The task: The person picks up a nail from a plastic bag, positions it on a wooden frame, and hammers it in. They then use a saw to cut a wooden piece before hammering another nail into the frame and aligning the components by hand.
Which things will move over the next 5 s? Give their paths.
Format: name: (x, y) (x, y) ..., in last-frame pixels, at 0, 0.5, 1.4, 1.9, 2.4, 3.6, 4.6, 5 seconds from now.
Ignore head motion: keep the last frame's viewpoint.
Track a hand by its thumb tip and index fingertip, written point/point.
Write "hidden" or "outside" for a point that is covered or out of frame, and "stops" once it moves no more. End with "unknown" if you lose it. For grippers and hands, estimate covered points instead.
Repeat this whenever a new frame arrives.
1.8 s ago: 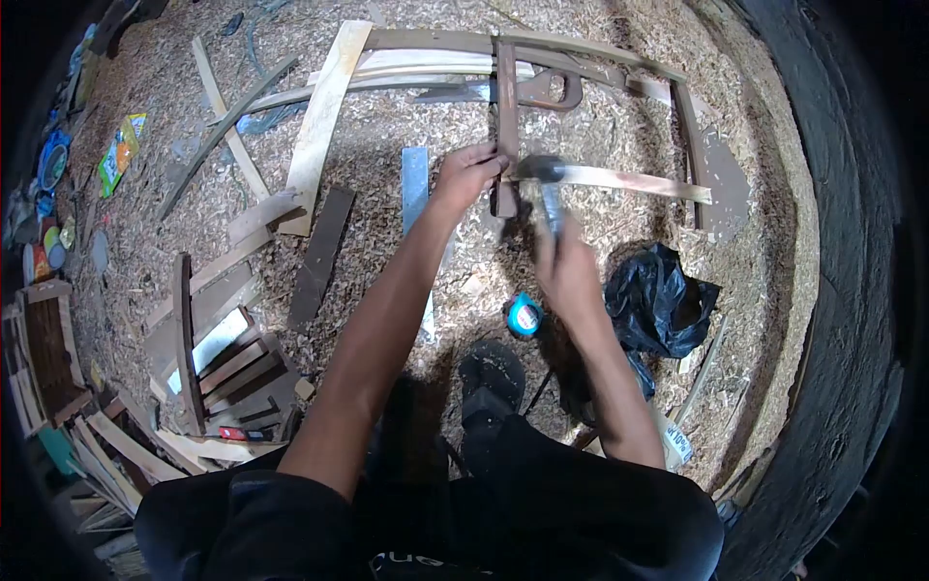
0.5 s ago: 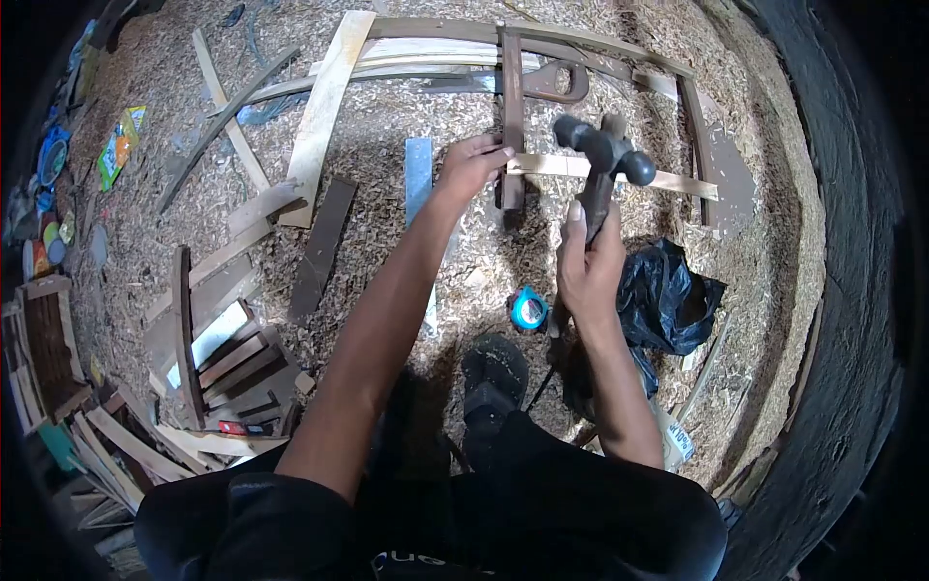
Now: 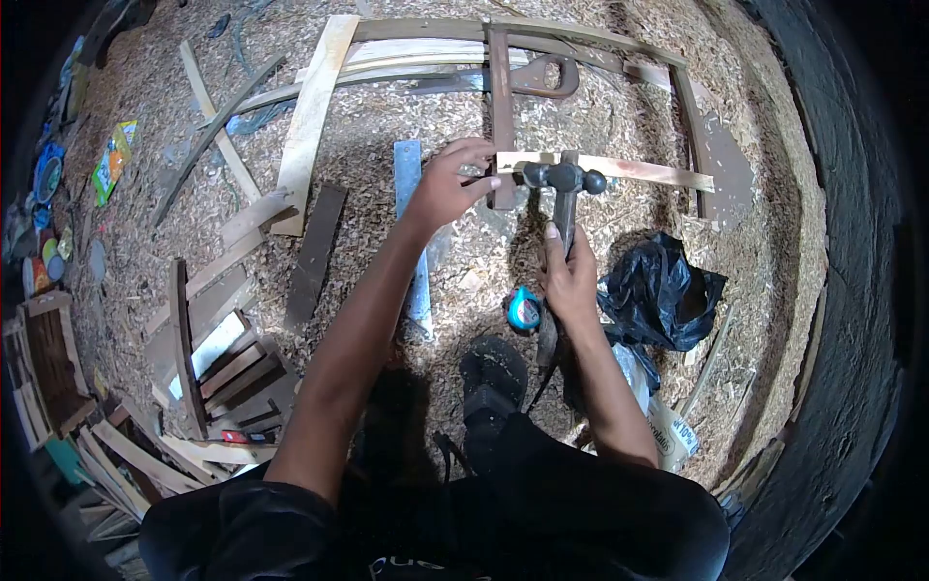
ball-peen hammer: (563, 221) (557, 213) (561, 213) (547, 208) (576, 192) (552, 199) (572, 196) (562, 190)
left hand: (496, 181)/(499, 152) (495, 174)/(501, 146) (495, 174)/(500, 145) (490, 163)/(488, 141) (485, 128)/(490, 156) (505, 145)/(501, 146) (501, 178)/(499, 148) (496, 177)/(499, 149)
right hand: (548, 230)/(546, 242) (543, 215)/(537, 232) (546, 213)/(540, 227) (536, 223)/(538, 226) (554, 213)/(560, 198) (545, 218)/(553, 219) (564, 208)/(569, 208) (556, 203)/(560, 204)

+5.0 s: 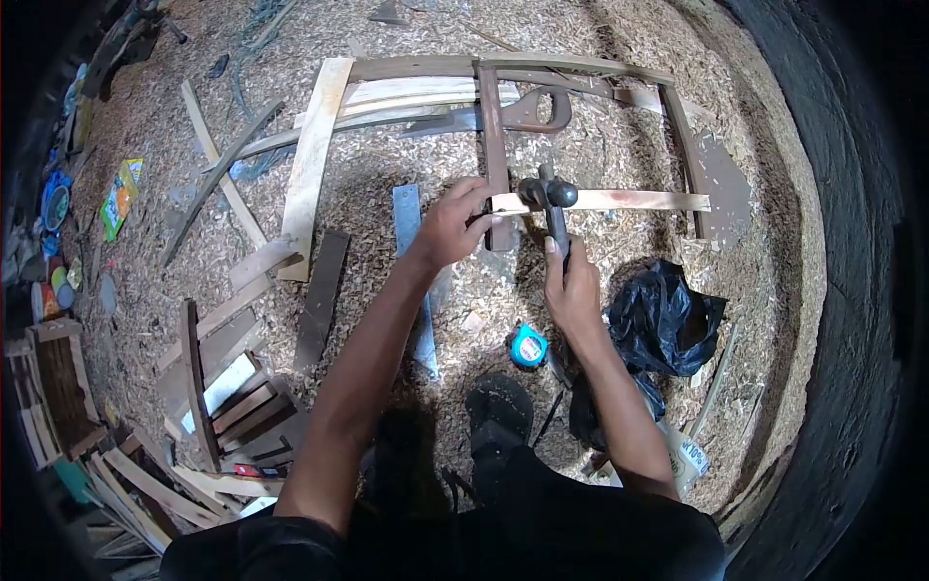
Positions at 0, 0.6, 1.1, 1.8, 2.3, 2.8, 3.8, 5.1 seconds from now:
ball-peen hammer: (557, 229) (557, 231) (553, 242) (574, 248) (544, 254) (558, 255) (575, 258) (579, 267)
hand saw with wooden handle: (505, 115) (505, 115) (505, 115) (505, 115) (505, 115) (505, 115) hidden (554, 144)
left hand: (493, 220)/(494, 191) (495, 219)/(494, 189) (494, 221)/(494, 191) (492, 198)/(487, 180) (493, 158)/(486, 175) (487, 160)/(475, 179) (465, 214)/(462, 203) (484, 147)/(475, 141)
right hand: (551, 243)/(556, 242) (548, 241)/(555, 247) (543, 253)/(541, 263) (579, 242)/(553, 257) (547, 251)/(527, 278) (557, 250)/(531, 272) (575, 260)/(585, 259) (585, 156)/(589, 138)

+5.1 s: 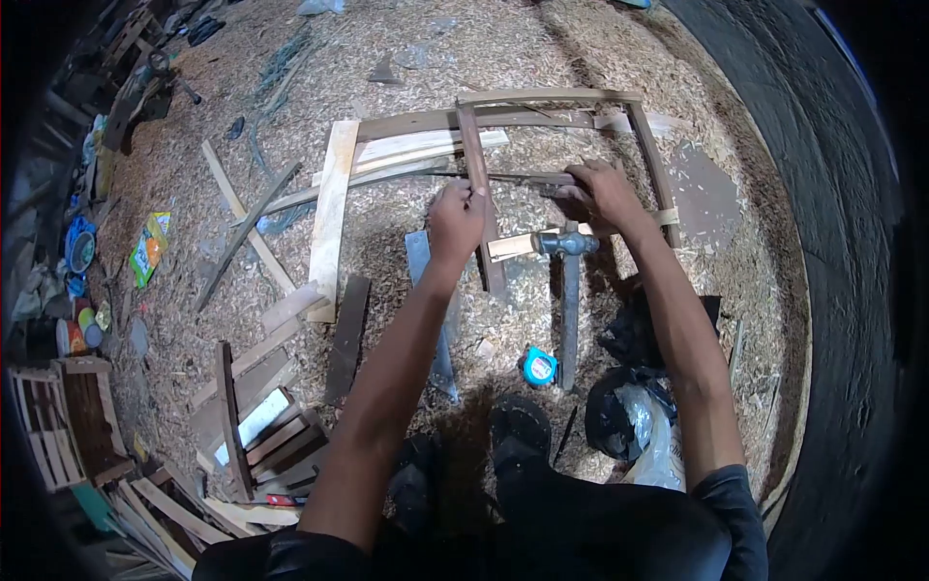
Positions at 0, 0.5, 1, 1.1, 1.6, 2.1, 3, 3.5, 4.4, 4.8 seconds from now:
ball-peen hammer: (570, 282) (570, 282) (570, 282) (570, 282) (570, 282) (570, 282) (570, 282) (570, 282) (568, 270) (533, 243)
wooden frame: (565, 168) (565, 172) (567, 170) (567, 170) (567, 170) (567, 170) (567, 170) (567, 170) (561, 169) (540, 158)
hand saw with wooden handle: (540, 180) (611, 211) (604, 290) (595, 284) (530, 277) (525, 276) (619, 426) (613, 434) (582, 398) (582, 398)
left hand: (479, 191)/(471, 187) (521, 207)/(516, 184) (544, 225)/(535, 202) (541, 217)/(532, 198) (494, 200)/(492, 204) (508, 203)/(503, 208) (593, 372)/(583, 371) (607, 374)/(593, 380) (494, 263)/(491, 240) (456, 235)/(456, 216)
right hand: (569, 187)/(571, 169) (659, 233)/(669, 235) (644, 323)/(639, 334) (635, 319)/(630, 333) (556, 329)/(567, 321) (533, 330)/(538, 305) (586, 432)/(600, 428) (553, 446)/(547, 455) (554, 266)/(565, 266) (517, 236)/(530, 236)

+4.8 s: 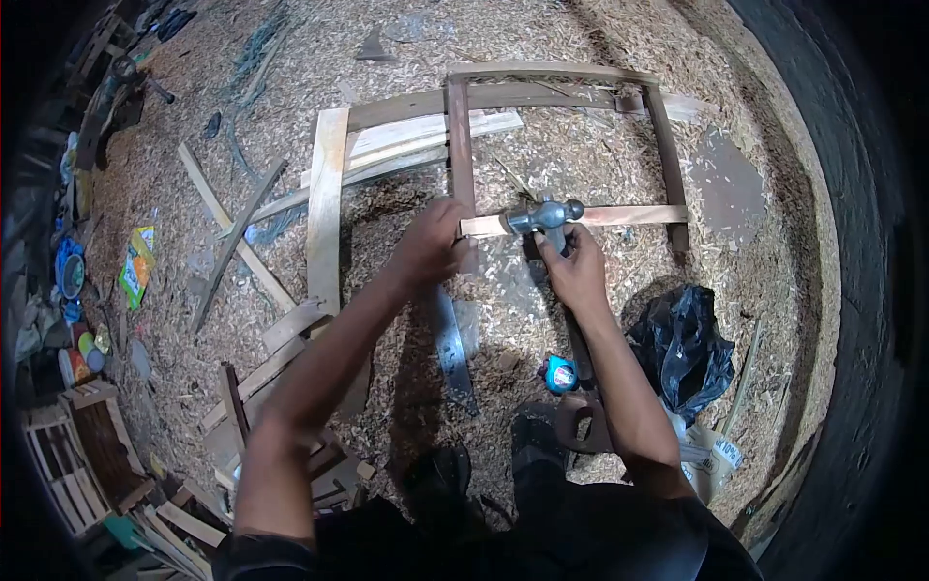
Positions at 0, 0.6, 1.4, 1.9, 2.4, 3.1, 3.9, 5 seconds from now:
ball-peen hammer: (557, 250) (492, 246) (545, 235) (604, 254) (606, 286) (588, 302) (604, 306) (609, 307)
wooden frame: (563, 150) (534, 152) (572, 161) (618, 175) stops
left hand: (470, 241)/(470, 220) (445, 256)/(442, 236) (489, 258)/(470, 216) (542, 284)/(538, 254) (538, 285)/(538, 255) (541, 303)/(535, 246) (535, 276)/(536, 247) (541, 278)/(541, 265)
right hand: (539, 241)/(552, 239) (483, 242)/(502, 220) (538, 243)/(552, 227) (594, 260)/(606, 244) (596, 288)/(610, 268) (582, 303)/(589, 282) (597, 290)/(589, 292) (598, 288)/(599, 293)

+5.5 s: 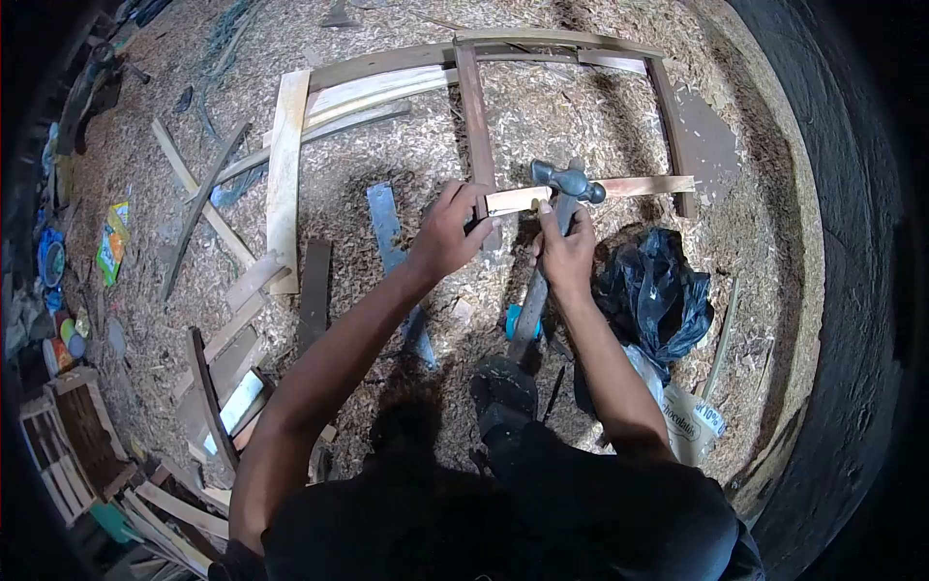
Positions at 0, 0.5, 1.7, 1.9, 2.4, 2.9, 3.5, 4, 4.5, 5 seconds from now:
right hand: (541, 205)/(550, 207) (531, 203)/(553, 197) (534, 202)/(555, 195) (535, 202)/(556, 196) (539, 197)/(559, 190) (538, 203)/(558, 195) stops

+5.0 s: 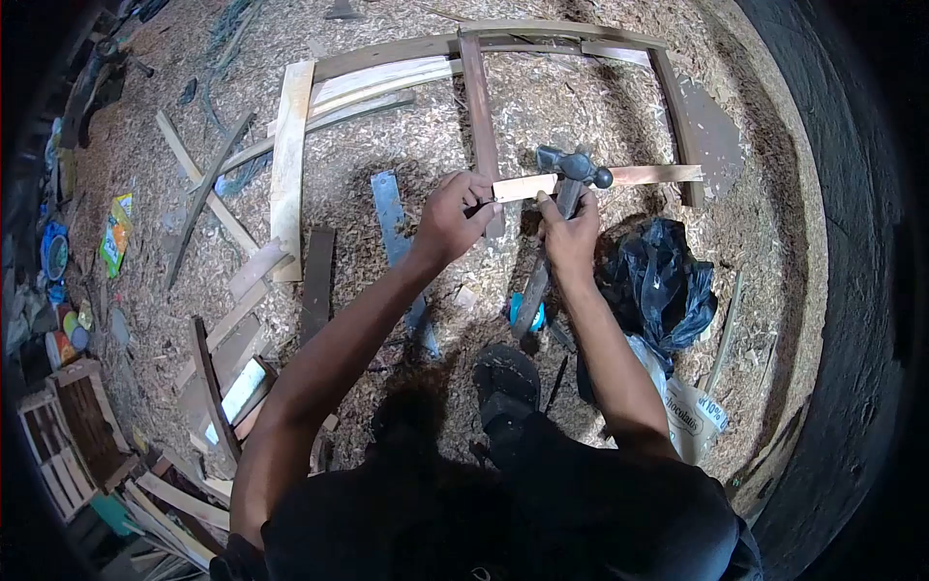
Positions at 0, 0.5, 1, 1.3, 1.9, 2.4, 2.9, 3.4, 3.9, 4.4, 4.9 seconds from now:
ball-peen hammer: (562, 211) (561, 213) (559, 214) (561, 211) (559, 207) (558, 212) (562, 209) (566, 214) (550, 208) (523, 185) (532, 119)
wooden frame: (576, 107) (575, 107) (576, 108) (575, 108) (574, 104) (573, 107) (575, 107) (576, 110) (513, 107) (411, 131) (434, 100)
left hand: (497, 210)/(487, 186) (498, 209)/(492, 182) (500, 218)/(488, 199) (499, 210)/(489, 179) (496, 209)/(490, 171) (493, 208)/(490, 175) (491, 210)/(490, 174) (485, 239)/(510, 171) (475, 227)/(478, 206) (456, 240)/(457, 232) (516, 215)/(510, 182)
right hand: (542, 195)/(558, 186) (539, 196)/(557, 185) (538, 192)/(554, 189) (541, 190)/(556, 184) (539, 185)/(553, 179) (538, 193)/(553, 185) (542, 188)/(555, 180) (547, 195)/(559, 189) (525, 202)/(537, 184) (497, 190)/(499, 163) (526, 135)/(531, 116)

